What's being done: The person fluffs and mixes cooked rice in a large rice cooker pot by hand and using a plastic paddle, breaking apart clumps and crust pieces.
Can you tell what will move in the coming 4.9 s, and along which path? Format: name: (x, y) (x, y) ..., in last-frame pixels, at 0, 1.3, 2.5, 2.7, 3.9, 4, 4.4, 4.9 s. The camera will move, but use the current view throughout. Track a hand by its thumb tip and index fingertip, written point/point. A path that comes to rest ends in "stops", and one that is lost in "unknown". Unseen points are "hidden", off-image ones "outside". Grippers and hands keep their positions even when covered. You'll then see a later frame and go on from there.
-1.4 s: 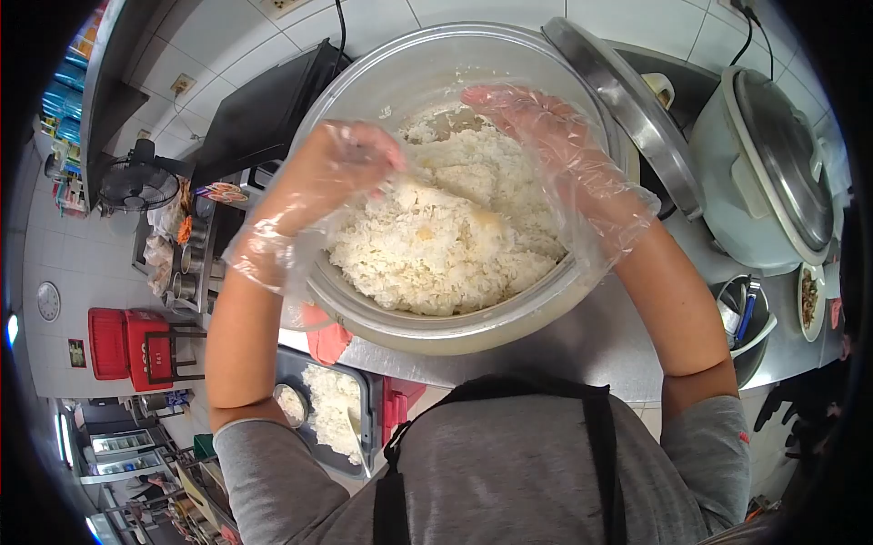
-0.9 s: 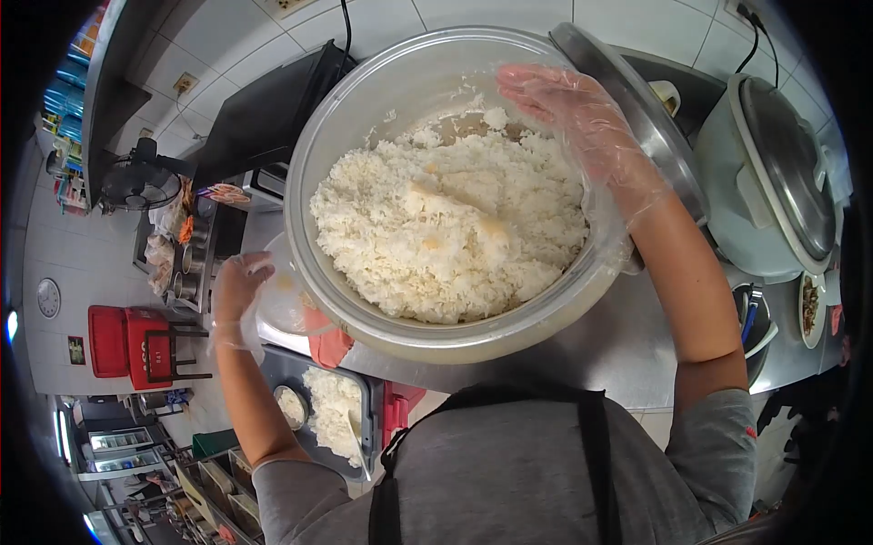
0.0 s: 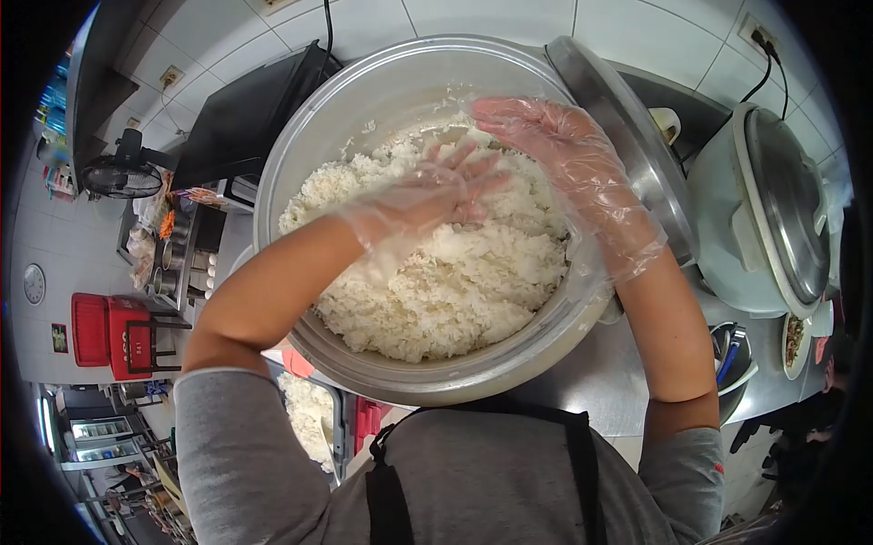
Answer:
mound of cooked white rice: (430, 256) (429, 247) (429, 247) (430, 236) (439, 226) (435, 226) (445, 239) (450, 228)
left hand: (493, 213)/(503, 172) (343, 232)/(338, 156) (348, 363)/(371, 366) (435, 370)/(437, 360) (365, 342)/(364, 343) (385, 339)/(376, 335) (480, 166)/(481, 171) (362, 341)/(374, 330)
right hand: (511, 123)/(482, 112) (513, 112)/(489, 98) (513, 114)/(488, 106) (510, 116)/(485, 108) (512, 116)/(488, 105) (515, 114)/(488, 105) (517, 115)/(492, 107) (526, 106)/(489, 88)

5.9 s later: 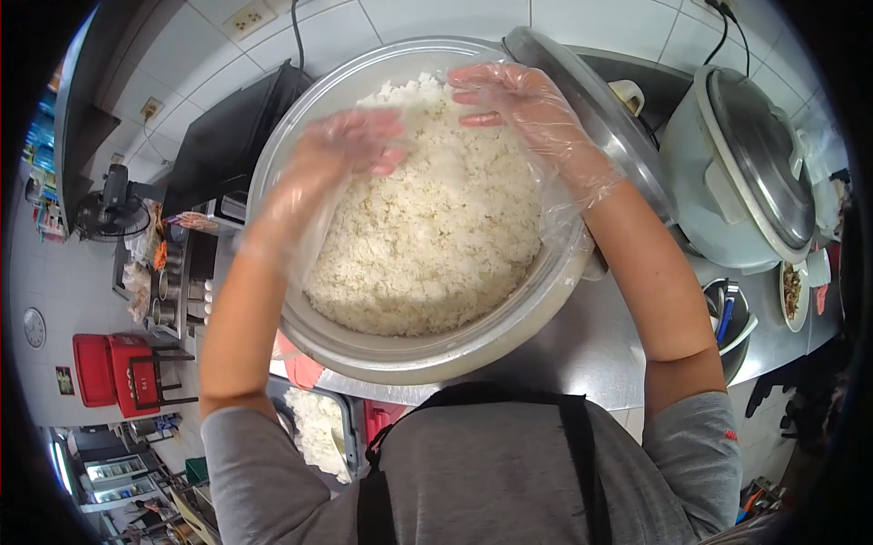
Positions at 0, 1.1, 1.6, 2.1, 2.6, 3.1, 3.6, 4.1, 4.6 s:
white plastic rice paddle: (739, 335) (715, 354) (746, 356) (731, 372) (514, 363) (232, 200) (209, 212) (211, 225) (225, 216)
mound of cooked white rice: (430, 221) (430, 221) (430, 221) (430, 221) (430, 221) (401, 225) (429, 203) (359, 232) (336, 273)
left hand: (384, 136)/(389, 116) (365, 187)/(362, 178) (346, 177)/(345, 167) (344, 176)/(342, 169) (320, 303)/(385, 248) (269, 219)/(234, 195) (238, 213)/(199, 217) (231, 227)/(216, 214) (241, 223)/(231, 204)
right hand: (482, 90)/(454, 78) (746, 323)/(760, 324) (791, 345)/(785, 347) (769, 367)/(779, 353) (507, 323)/(474, 298) (324, 179)/(312, 177) (321, 199)/(312, 190) (419, 325)/(409, 308) (362, 236)/(371, 242)

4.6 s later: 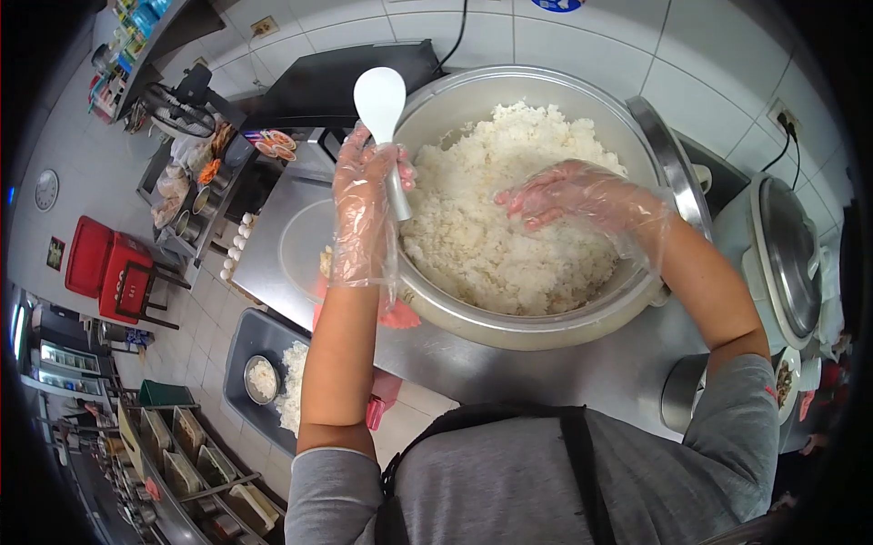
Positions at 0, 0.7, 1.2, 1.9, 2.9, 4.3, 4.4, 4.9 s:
white plastic rice paddle: (385, 132) (512, 258) (546, 323) (546, 323) hidden hidden hidden hidden
mound of cooked white rice: (507, 218) (651, 260) (651, 260) (651, 260) (509, 218) (511, 212) (510, 214) (526, 212)
left hand: (395, 147)/(377, 129) (470, 306)/(469, 299) (606, 224)/(591, 169) (634, 116)/(608, 151) (403, 180)/(399, 177) (412, 179)/(410, 170) (406, 198)/(407, 188) (450, 275)/(453, 260)
right hand: (528, 200)/(519, 211) (661, 139)/(590, 134) (700, 202)/(668, 154) (685, 193)/(637, 147) (583, 166)/(572, 164) (580, 169)/(580, 171) (577, 170)/(581, 175) (579, 175)/(579, 180)

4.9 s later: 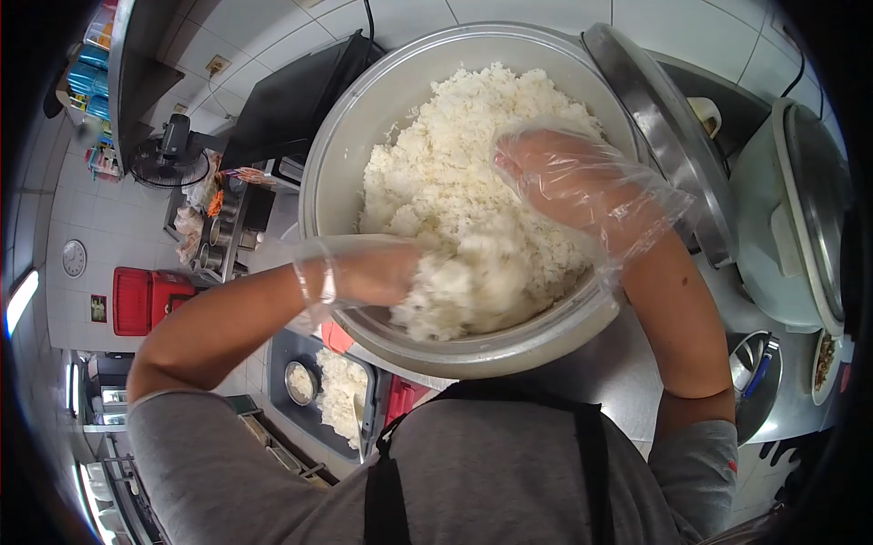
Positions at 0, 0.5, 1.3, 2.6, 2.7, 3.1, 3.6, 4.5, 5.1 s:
white plastic rice paddle: hidden (472, 169) (509, 114) (535, 109) (538, 108) (539, 103) (536, 73) (460, 61) (416, 58)
small piece of rice crust: hidden hidden hidden hidden hidden (514, 157) (514, 157) (494, 143) (533, 72)
large slab of golden-crusted rice: hidden hidden hidden (479, 219) (497, 226) (477, 219) stops
mound of cooked white rice: (471, 204) (472, 239) (471, 212) (464, 178) (467, 182) (483, 207) stops
left hand: (398, 290)/(402, 271) (441, 135)/(433, 122) (367, 162)/(377, 180) (478, 273)/(499, 192) (473, 280)/(512, 219) (393, 183)/(407, 163) (444, 146)/(446, 131) (379, 158)/(377, 146) (384, 83)/(378, 74)
right hand: (500, 157)/(514, 159) (484, 172)/(488, 127) (519, 131)/(513, 108) (526, 125)/(533, 103) (526, 124)/(537, 99) (528, 115)/(539, 92) (519, 84)/(507, 65) (493, 157)/(494, 120) (552, 7)/(507, 41)

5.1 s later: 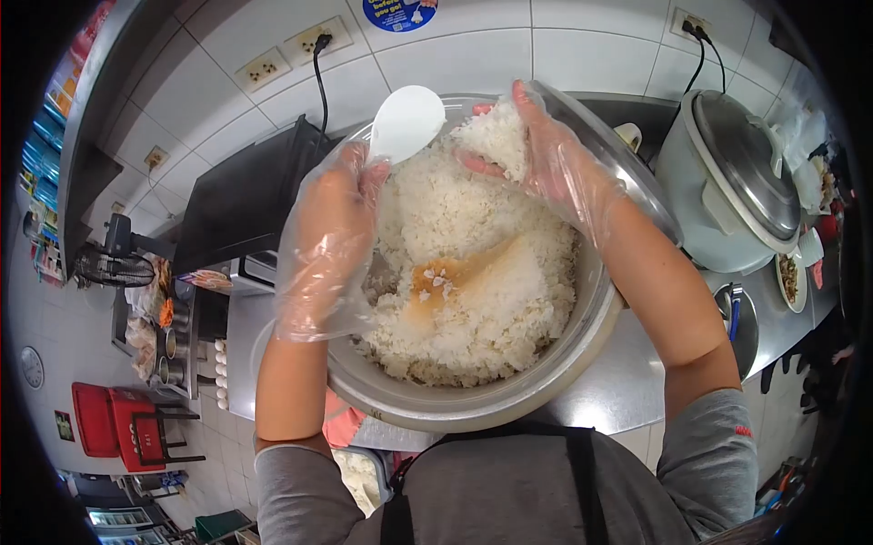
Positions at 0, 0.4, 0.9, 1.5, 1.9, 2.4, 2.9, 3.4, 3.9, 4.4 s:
white plastic rice paddle: (396, 139) (418, 147) (439, 163) (470, 179) (462, 200) (418, 165) (466, 189) (471, 196) (452, 189) (426, 160)
small piece of rice crust: (495, 139) (488, 140) (487, 148) (485, 150) (479, 161) (486, 134) (493, 139) (488, 141) (466, 154) (482, 152)
left hand: (380, 166)/(365, 158) (409, 175)/(397, 176) (435, 185)/(438, 206) (472, 193)/(466, 222) (458, 223)/(450, 240) (422, 180)/(428, 181) (464, 192)/(465, 203) (471, 196)/(469, 212) (455, 185)/(458, 193) (419, 178)/(406, 177)
right hand: (516, 81)/(476, 115) (520, 86)/(482, 115) (502, 102)/(484, 130) (506, 89)/(470, 119) (490, 93)/(455, 127) (515, 80)/(461, 103) (499, 102)/(474, 116) (489, 100)/(466, 120) (466, 118)/(434, 137) (489, 91)/(456, 119)

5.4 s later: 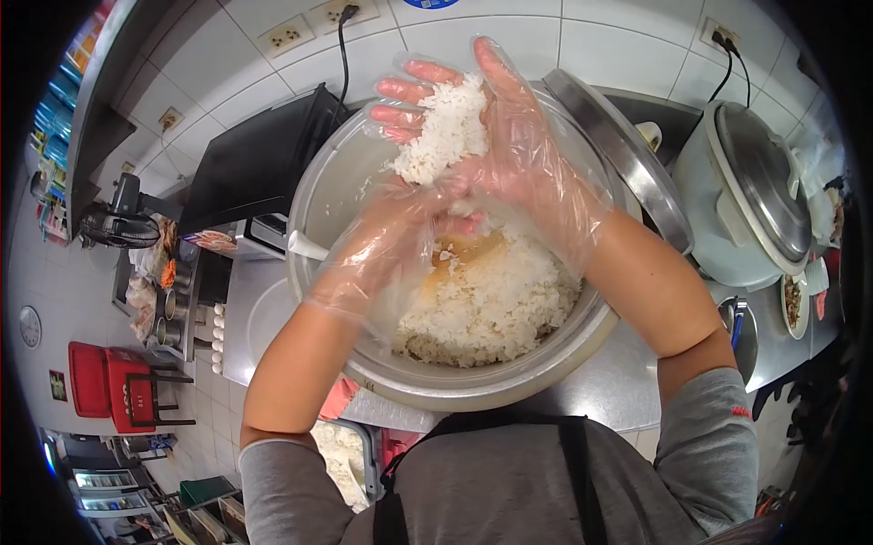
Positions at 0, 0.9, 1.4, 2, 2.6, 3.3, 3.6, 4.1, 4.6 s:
small piece of rice crust: (443, 132) (452, 143) (455, 143) (452, 144) (352, 189) (235, 259) (256, 291) (287, 333) (311, 362)
left hand: (462, 180)/(464, 186) (437, 193)/(440, 175) (438, 182)/(429, 178) (455, 206)/(451, 186) (389, 143)/(423, 148) (235, 238)/(227, 224) (266, 324)/(271, 315) (356, 281)/(358, 245) (457, 285)/(471, 234)
right hand: (488, 41)/(410, 69) (494, 59)/(429, 81) (499, 60)/(437, 78) (501, 58)/(430, 79) (398, 195)/(398, 131) (470, 53)/(426, 57) (431, 87)/(418, 65) (443, 130)/(416, 69) (460, 130)/(409, 109)

